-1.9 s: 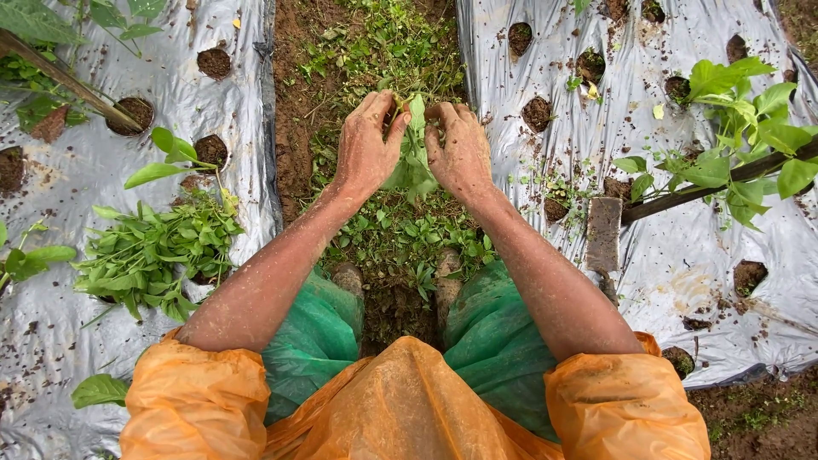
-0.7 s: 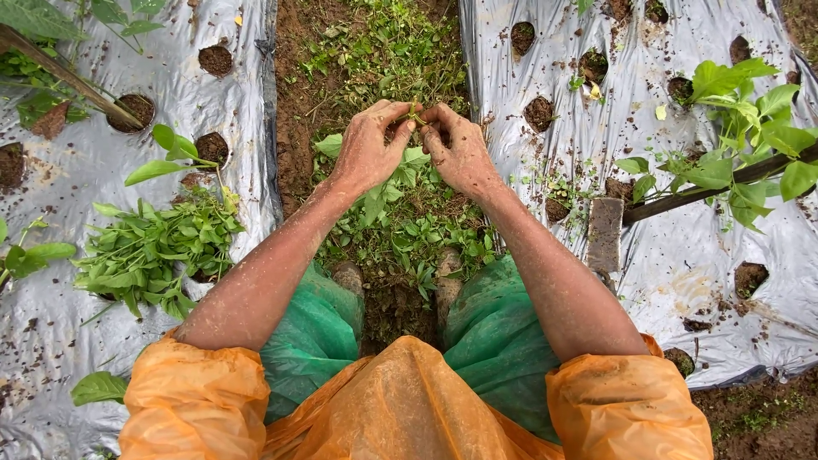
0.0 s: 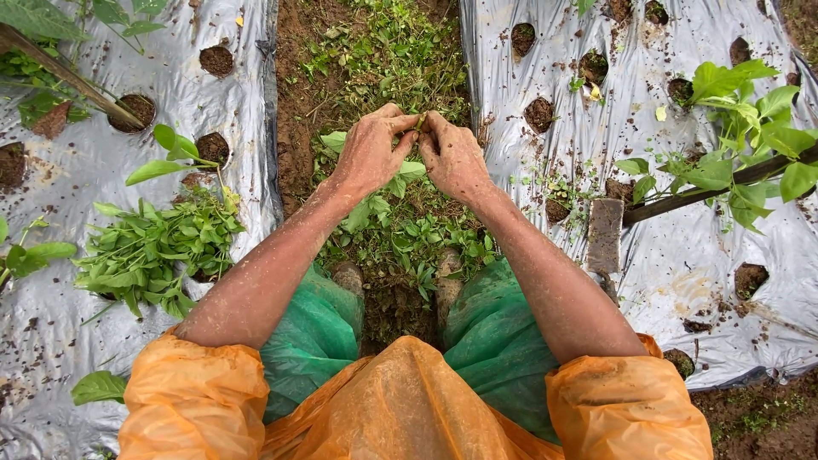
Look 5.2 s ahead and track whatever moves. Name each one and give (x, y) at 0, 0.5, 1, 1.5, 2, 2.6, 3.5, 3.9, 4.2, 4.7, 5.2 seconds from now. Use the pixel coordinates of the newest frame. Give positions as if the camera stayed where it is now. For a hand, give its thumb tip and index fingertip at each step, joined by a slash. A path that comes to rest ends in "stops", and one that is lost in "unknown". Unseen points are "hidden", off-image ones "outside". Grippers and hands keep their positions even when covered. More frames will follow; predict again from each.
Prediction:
leafy green plant stem: (404, 166) (406, 170) (410, 166) (414, 163) (409, 173) (407, 168) (401, 142) stops
left hand: (412, 135)/(422, 123) (414, 135)/(418, 126) (416, 130)/(417, 127) (411, 121)/(412, 118) (401, 108)/(396, 107) (413, 117)/(407, 122) (390, 97)/(390, 95) (393, 99)/(390, 96) (395, 99)/(392, 98) (399, 103)/(398, 102) (389, 96)/(384, 98)
right hand: (424, 138)/(422, 139) (421, 138)/(417, 137) (429, 137)/(422, 137) (436, 129)/(422, 119) (395, 147)/(400, 147) (410, 132)/(403, 141) (407, 144)/(396, 155) (410, 145)/(397, 151) (409, 148)/(395, 156) (415, 148)/(395, 158) (415, 145)/(397, 149)

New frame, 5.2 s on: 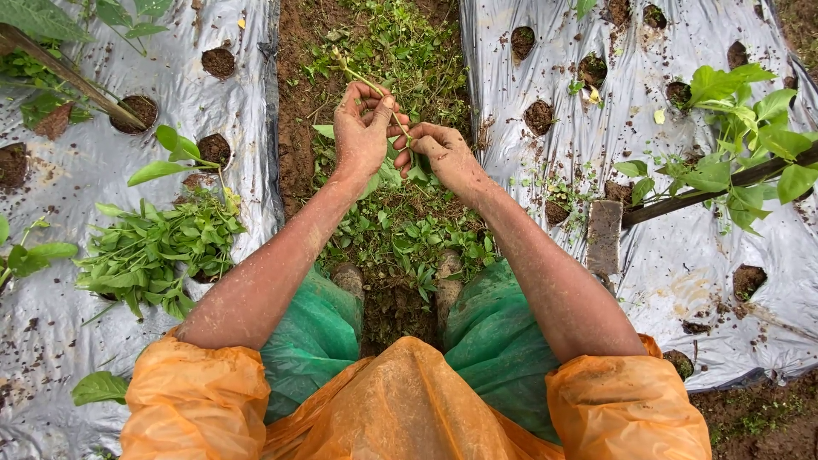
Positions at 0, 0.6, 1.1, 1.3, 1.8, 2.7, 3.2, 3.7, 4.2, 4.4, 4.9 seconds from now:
leafy green plant stem: (401, 141) (400, 143) (397, 141) (401, 141) (406, 147) (420, 161) (409, 161) (404, 166) (430, 197) (470, 202) (510, 200)
left hand: (390, 99)/(385, 101) (396, 103)/(390, 102) (392, 97)/(387, 99) (400, 101)/(395, 99) (413, 106)/(408, 106) (379, 94)/(373, 94) (404, 118)/(408, 110) (412, 118)/(414, 115) (460, 134)/(459, 131) (506, 148)/(505, 146) (544, 147)/(540, 144)
right hand: (415, 147)/(398, 151) (419, 147)/(407, 155) (434, 138)/(417, 133) (418, 134)/(407, 128) (425, 139)/(407, 148) (418, 135)/(416, 140) (413, 145)/(402, 149) (423, 140)/(410, 140) (469, 162)/(459, 162) (514, 173)/(499, 175) (567, 170)/(549, 162)

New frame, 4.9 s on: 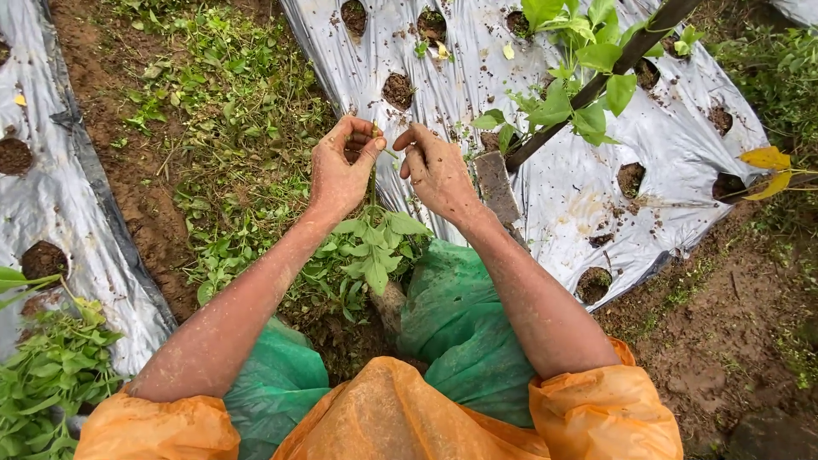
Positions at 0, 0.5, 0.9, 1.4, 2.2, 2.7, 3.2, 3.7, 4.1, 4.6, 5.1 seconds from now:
leafy green plant stem: (373, 204) (375, 190) (319, 219) (137, 246) (299, 220) (297, 198) (282, 197) (261, 172) (260, 168) (271, 170) (277, 176)
left hand: (383, 138)/(379, 137) (378, 134)/(374, 126) (326, 150)/(317, 129) (210, 154)/(207, 136) (237, 146)/(237, 148) (178, 170)/(158, 132) (284, 181)/(285, 167) (251, 153)/(256, 148) (254, 155)/(258, 152) (266, 162)/(268, 159) (277, 167)/(272, 164)
right hand: (412, 155)/(395, 153) (387, 141)/(385, 151) (331, 143)/(324, 144) (293, 163)/(292, 170) (273, 180)/(267, 172) (284, 159)/(286, 159) (275, 142)/(279, 147) (290, 155)/(282, 152) (283, 162)/(273, 155) (284, 169)/(286, 164) (283, 176)/(294, 173)

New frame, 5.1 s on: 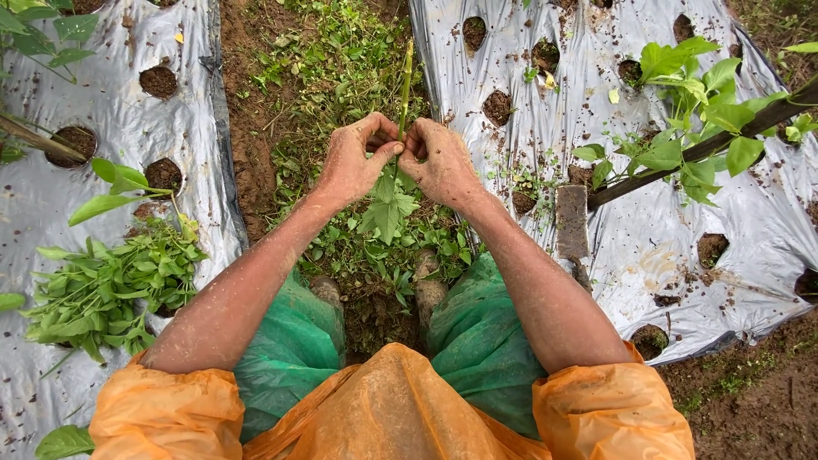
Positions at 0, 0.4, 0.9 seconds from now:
leafy green plant stem: (397, 151) (400, 151) (378, 132)
left hand: (402, 143)/(398, 140) (401, 137)/(396, 134) (372, 113)/(367, 111)
right hand: (401, 153)/(411, 153) (406, 149)/(413, 147) (419, 128)/(414, 120)

